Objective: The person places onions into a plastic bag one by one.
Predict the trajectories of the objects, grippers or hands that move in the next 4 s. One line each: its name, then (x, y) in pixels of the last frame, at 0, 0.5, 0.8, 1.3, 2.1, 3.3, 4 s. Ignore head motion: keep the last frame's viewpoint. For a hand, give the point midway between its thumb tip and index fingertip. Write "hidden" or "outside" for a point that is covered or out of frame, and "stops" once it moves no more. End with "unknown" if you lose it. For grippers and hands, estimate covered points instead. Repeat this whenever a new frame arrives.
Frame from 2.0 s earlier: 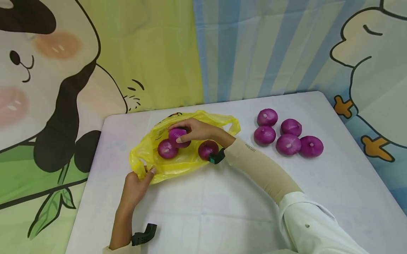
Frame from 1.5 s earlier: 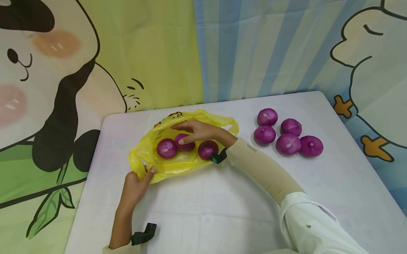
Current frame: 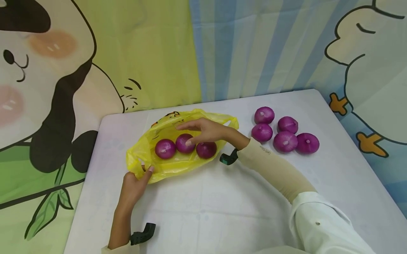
right hand: (180, 137) (187, 135) (194, 135) (208, 131) (237, 122) (259, 123) (252, 127)

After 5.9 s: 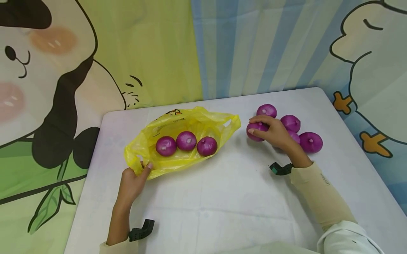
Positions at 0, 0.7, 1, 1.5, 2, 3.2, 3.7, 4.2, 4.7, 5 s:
purple onion: (257, 131) (257, 126) (254, 125) (248, 125) (232, 127) (207, 125) (195, 126) (189, 128) (179, 136) (172, 138)
right hand: (250, 126) (250, 120) (247, 119) (241, 119) (225, 121) (198, 121) (187, 123) (178, 124) (167, 132) (160, 135)

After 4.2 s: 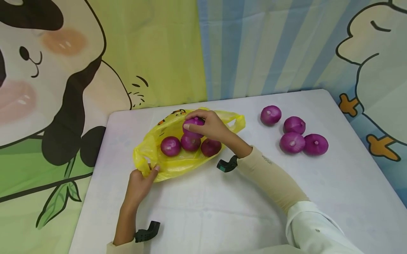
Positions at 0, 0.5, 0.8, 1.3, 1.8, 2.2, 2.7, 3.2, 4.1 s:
purple onion: (194, 128) (184, 135) (177, 137) (172, 144) (176, 152) (190, 160) stops
right hand: (183, 123) (172, 131) (165, 135) (162, 144) (163, 150) (165, 148) (169, 149) (172, 151) (181, 145)

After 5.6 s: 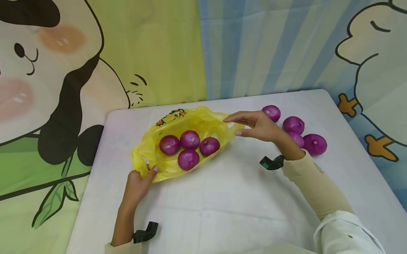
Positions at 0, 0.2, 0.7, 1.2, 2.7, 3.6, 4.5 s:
purple onion: (294, 140) (294, 140) (294, 140) (294, 140) (289, 142) (280, 145) (279, 140)
right hand: (231, 128) (238, 127) (260, 127) (280, 128) (283, 135) (276, 141) (277, 134)

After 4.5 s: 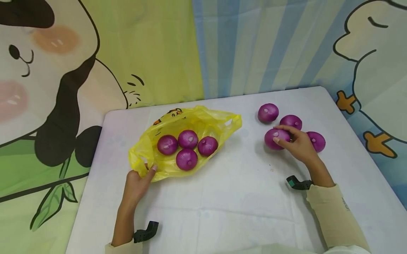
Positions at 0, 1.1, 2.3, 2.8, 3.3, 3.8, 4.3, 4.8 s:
purple onion: (277, 139) (267, 131) (245, 126) (242, 126) (236, 125) (222, 125) (208, 129) (197, 128)
right hand: (275, 133) (267, 123) (245, 118) (241, 118) (234, 118) (220, 119) (204, 122) (192, 121)

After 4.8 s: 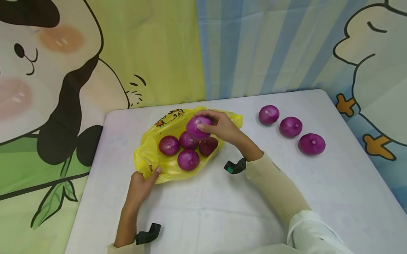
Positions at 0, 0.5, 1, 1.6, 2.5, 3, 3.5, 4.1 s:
purple onion: (199, 128) (187, 125) (179, 133) (178, 143) (178, 143) (175, 144) stops
right hand: (194, 121) (183, 118) (174, 126) (172, 139) (171, 139) (171, 137) (177, 137) (184, 135)

